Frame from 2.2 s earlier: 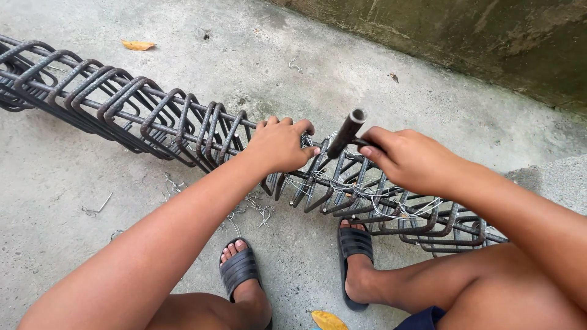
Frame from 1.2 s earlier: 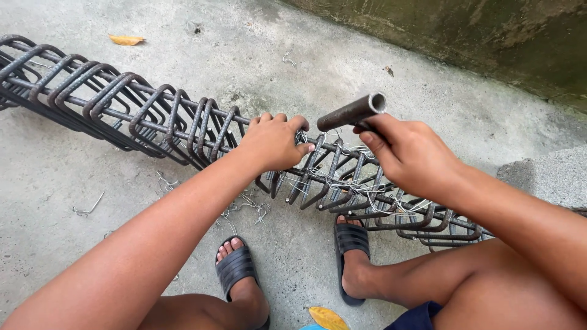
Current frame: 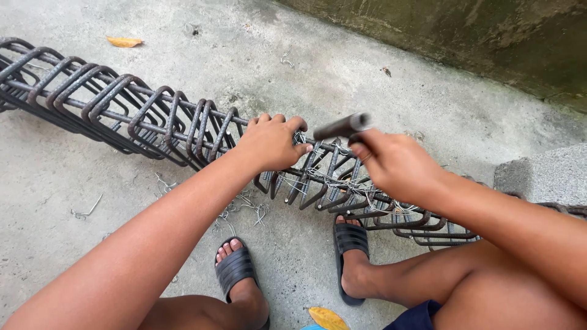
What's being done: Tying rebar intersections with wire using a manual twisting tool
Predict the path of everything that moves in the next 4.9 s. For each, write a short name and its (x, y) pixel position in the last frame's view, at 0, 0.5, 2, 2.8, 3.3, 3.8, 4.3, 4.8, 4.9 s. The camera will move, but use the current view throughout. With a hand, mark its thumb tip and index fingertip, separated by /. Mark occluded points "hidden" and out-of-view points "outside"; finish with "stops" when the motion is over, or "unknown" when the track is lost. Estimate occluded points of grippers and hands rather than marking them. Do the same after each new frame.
T-shaped metal twisting tool: (349, 131) (341, 142) (272, 169) (286, 105) (296, 91) (302, 142) (302, 145) (310, 139) (310, 152)
left hand: (308, 145)/(301, 129) (307, 144)/(302, 129) (268, 140)/(268, 124) (255, 121)/(256, 124) (294, 151)/(288, 156) (282, 158)/(283, 155) (282, 160)/(283, 159) (288, 161)/(283, 161) (291, 168)/(282, 161)
right hand: (356, 150)/(359, 151) (357, 155)/(357, 153) (293, 171)/(290, 161) (317, 124)/(318, 120) (320, 107)/(322, 107) (325, 154)/(332, 155) (327, 155)/(337, 159) (335, 150)/(344, 151) (337, 155)/(346, 157)

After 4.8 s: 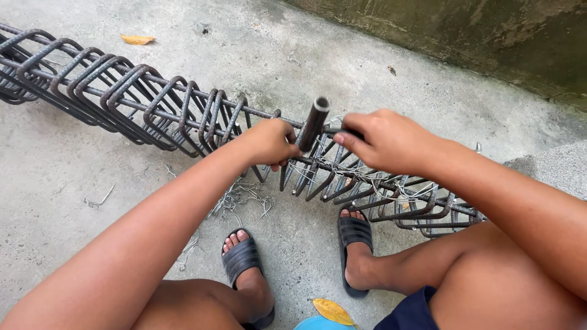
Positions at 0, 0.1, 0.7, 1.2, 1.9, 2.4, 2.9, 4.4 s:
T-shaped metal twisting tool: (318, 128) (318, 140) (333, 201) (331, 225) (324, 234) (325, 231) (324, 207) (338, 177)
left hand: (296, 152)/(291, 152) (299, 158)/(290, 152) (304, 176)/(289, 149) (304, 176)/(286, 152) (302, 178)/(285, 152) (305, 178)/(286, 152) (305, 179)/(286, 153) (310, 173)/(289, 147)
right hand: (342, 138)/(351, 141) (344, 144)/(353, 146) (358, 192)/(366, 189) (356, 216)/(366, 207) (354, 212)/(353, 203) (355, 210)/(355, 205) (361, 205)/(360, 198) (372, 183)/(380, 179)

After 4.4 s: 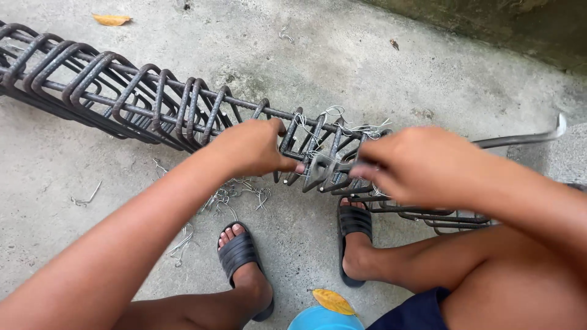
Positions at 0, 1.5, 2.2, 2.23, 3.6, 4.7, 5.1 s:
T-shaped metal twisting tool: (327, 168) (337, 111) (336, 105) (338, 103) (315, 92) (299, 139) (292, 140)
left hand: (298, 163)/(276, 135) (305, 130)/(283, 142) (304, 133)/(282, 144) (304, 134)/(282, 145) (293, 130)/(284, 138) (234, 103)/(231, 114) (234, 104)/(231, 116)
right hand: (365, 174)/(373, 168) (366, 128)/(366, 129) (366, 127)/(366, 127) (367, 125)/(367, 124) (343, 97)/(346, 102) (331, 140)/(332, 144) (326, 146)/(331, 151)

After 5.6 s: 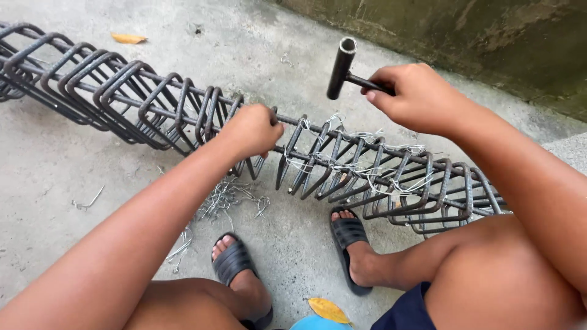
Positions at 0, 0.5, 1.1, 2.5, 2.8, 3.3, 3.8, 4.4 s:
T-shaped metal twisting tool: (346, 75) (327, 75) (302, 96) (328, 69) (313, 95) (337, 73) (344, 70) (350, 85)
left hand: (281, 129)/(274, 141) (294, 140)/(283, 157) (296, 140)/(287, 151) (304, 137)/(288, 142) (304, 138)/(288, 141) (304, 139)/(287, 140) (310, 126)/(293, 133) (321, 128)/(299, 111)
right hand: (373, 97)/(370, 94) (354, 100)/(346, 91) (329, 105)/(326, 106) (358, 89)/(354, 89) (351, 104)/(347, 104) (366, 94)/(363, 95) (372, 83)/(373, 90) (371, 97)/(363, 97)

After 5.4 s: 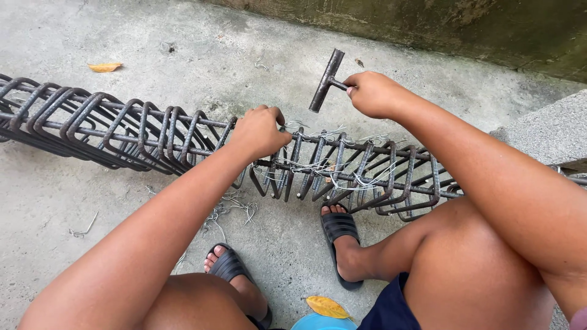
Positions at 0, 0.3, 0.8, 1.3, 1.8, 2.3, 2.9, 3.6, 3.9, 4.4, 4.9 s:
T-shaped metal twisting tool: (330, 81) (342, 75) (346, 72) (332, 71) (288, 86) (322, 62) (342, 76) (346, 80) (348, 78) stops
left hand: (287, 135)/(279, 127) (282, 134)/(279, 126) (264, 123)/(253, 125) (265, 145)/(254, 137) (269, 139)/(261, 145) (245, 122)/(235, 139) (265, 153)/(251, 182) (279, 166)/(272, 197) (279, 163)/(274, 197) (279, 159)/(271, 193) (280, 155)/(268, 190)
right hand: (350, 95)/(345, 93) (362, 88)/(355, 87) (367, 86)/(361, 84) (355, 91)/(345, 81) (309, 94)/(301, 96) (345, 76)/(339, 72) (369, 94)/(356, 90) (375, 101)/(362, 95) (376, 98)/(364, 93) stops

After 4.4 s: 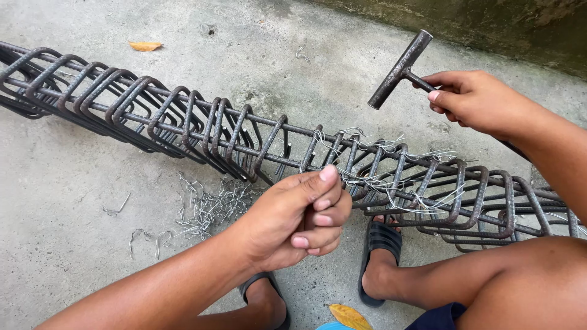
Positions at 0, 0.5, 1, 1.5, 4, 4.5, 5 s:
T-shaped metal twisting tool: (405, 72) (405, 72) (408, 72) (411, 73) (447, 106) hidden hidden
left hand: (328, 168)/(316, 207) (328, 163)/(312, 202) (318, 179)/(302, 209) (312, 185)/(300, 212) (272, 217)/(272, 209) (193, 231)/(192, 229) (218, 243)/(217, 244)
right hand: (436, 98)/(420, 92) (437, 97)/(421, 91) (441, 96)/(428, 89) (441, 96)/(432, 88) (480, 126)/(468, 116) unknown

